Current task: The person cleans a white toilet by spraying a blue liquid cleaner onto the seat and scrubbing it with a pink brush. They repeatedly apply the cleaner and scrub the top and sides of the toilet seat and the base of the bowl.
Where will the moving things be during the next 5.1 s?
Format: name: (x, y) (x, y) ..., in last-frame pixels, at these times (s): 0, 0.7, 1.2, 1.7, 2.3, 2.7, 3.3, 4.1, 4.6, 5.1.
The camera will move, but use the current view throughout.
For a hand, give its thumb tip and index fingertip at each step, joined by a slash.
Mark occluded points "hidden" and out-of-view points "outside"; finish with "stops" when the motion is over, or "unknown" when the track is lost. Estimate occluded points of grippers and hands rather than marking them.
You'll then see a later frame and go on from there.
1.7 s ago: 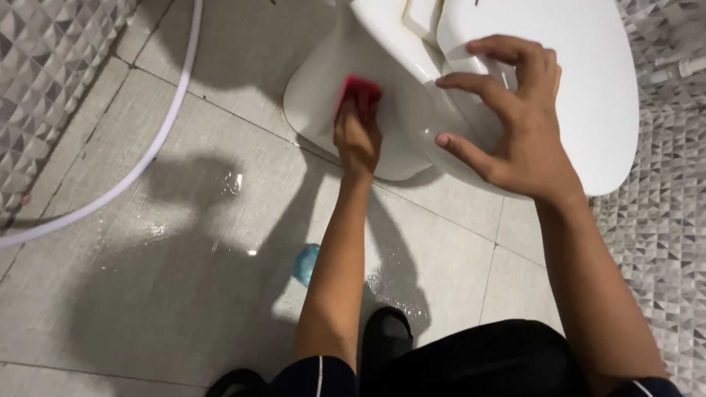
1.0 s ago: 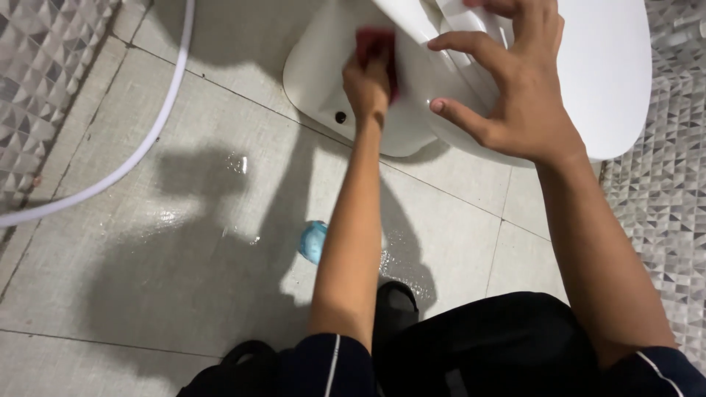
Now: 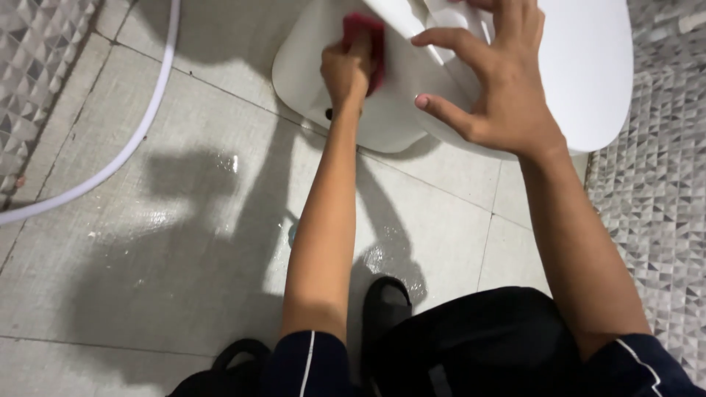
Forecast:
pink scrub brush: (365, 46) (364, 74) (348, 31) (311, 59) (321, 65) (329, 65) (338, 58) (365, 78) (364, 71) (362, 104)
left hand: (363, 28)/(370, 55) (371, 66)/(368, 76) (356, 17)/(355, 34) (321, 69)/(318, 79) (324, 66)/(328, 75) (336, 78)/(331, 86) (358, 43)/(363, 83) (366, 49)/(374, 86) (359, 48)/(375, 92) (368, 117)/(358, 86)
right hand: (415, 105)/(425, 49) (421, 106)/(431, 56) (425, 107)/(431, 56) (427, 100)/(438, 51) (415, 104)/(432, 39) (416, 96)/(434, 30) (401, 97)/(405, 48) (394, 107)/(400, 62) (409, 106)/(411, 62) (402, 106)/(406, 65)

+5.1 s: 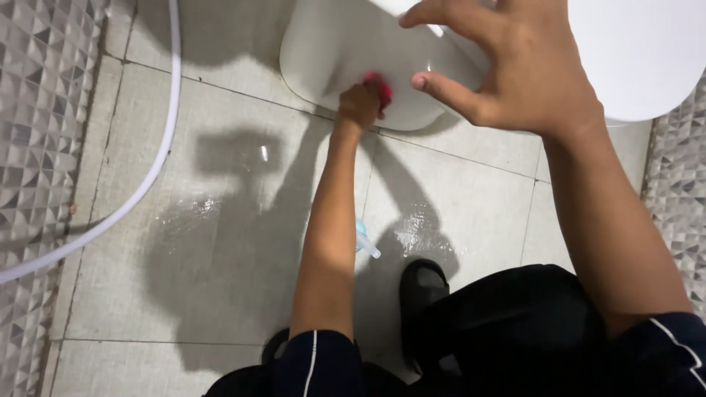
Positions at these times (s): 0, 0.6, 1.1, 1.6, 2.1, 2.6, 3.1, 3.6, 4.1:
pink scrub brush: (376, 92) (389, 69) (377, 93) (376, 90) (383, 64) (340, 49) (330, 73) (381, 65) (393, 84)
left hand: (383, 104)/(370, 73) (406, 94)/(390, 89) (405, 106)/(389, 110) (399, 111)/(388, 110) (400, 81)/(381, 84) (349, 78)/(346, 77) (357, 90)/(350, 86) (399, 78)/(388, 87) (398, 75)/(400, 94)
right hand: (423, 79)/(424, 34) (423, 86)/(441, 9) unknown

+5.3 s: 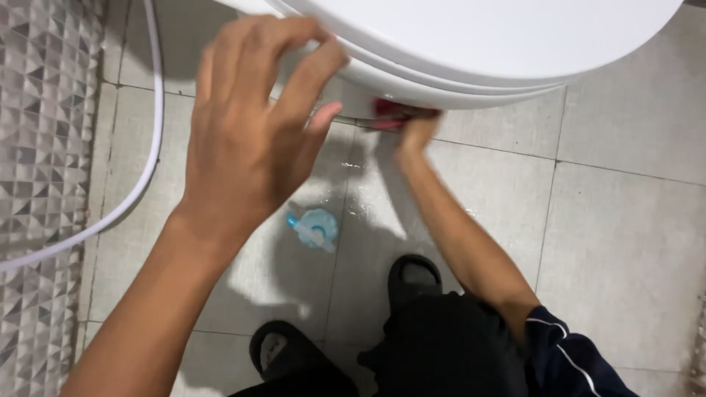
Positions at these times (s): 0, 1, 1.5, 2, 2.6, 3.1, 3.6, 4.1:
pink scrub brush: (397, 114) (397, 108) (434, 113) (396, 110) (351, 87) (292, 81) (316, 109) (356, 91)
left hand: (332, 105)/(326, 59) (298, 45)/(344, 17) unknown
right hand: (420, 92)/(413, 85) (415, 98)/(396, 101) (465, 90)/(448, 96) (373, 131)/(385, 138) (323, 127)/(343, 101) (282, 104)/(301, 72) (291, 143)/(298, 104) (330, 130)/(345, 101)

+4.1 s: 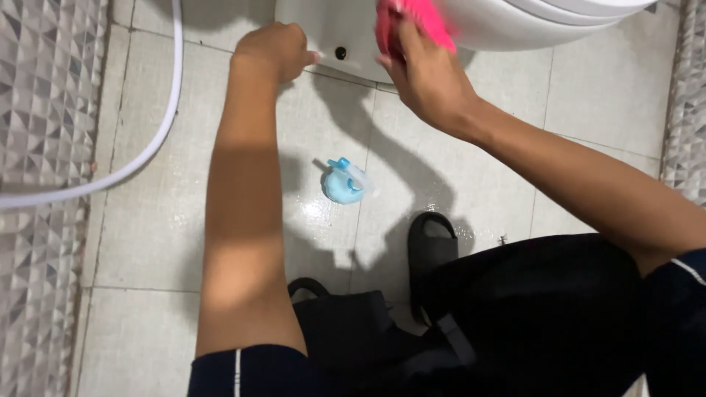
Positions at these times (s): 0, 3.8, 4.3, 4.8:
pink scrub brush: (411, 24) hidden (404, 52) (450, 118)
right hand: (383, 63)/(401, 34) (341, 39)/(323, 30) (390, 65)/(389, 59) (450, 157)/(456, 136)

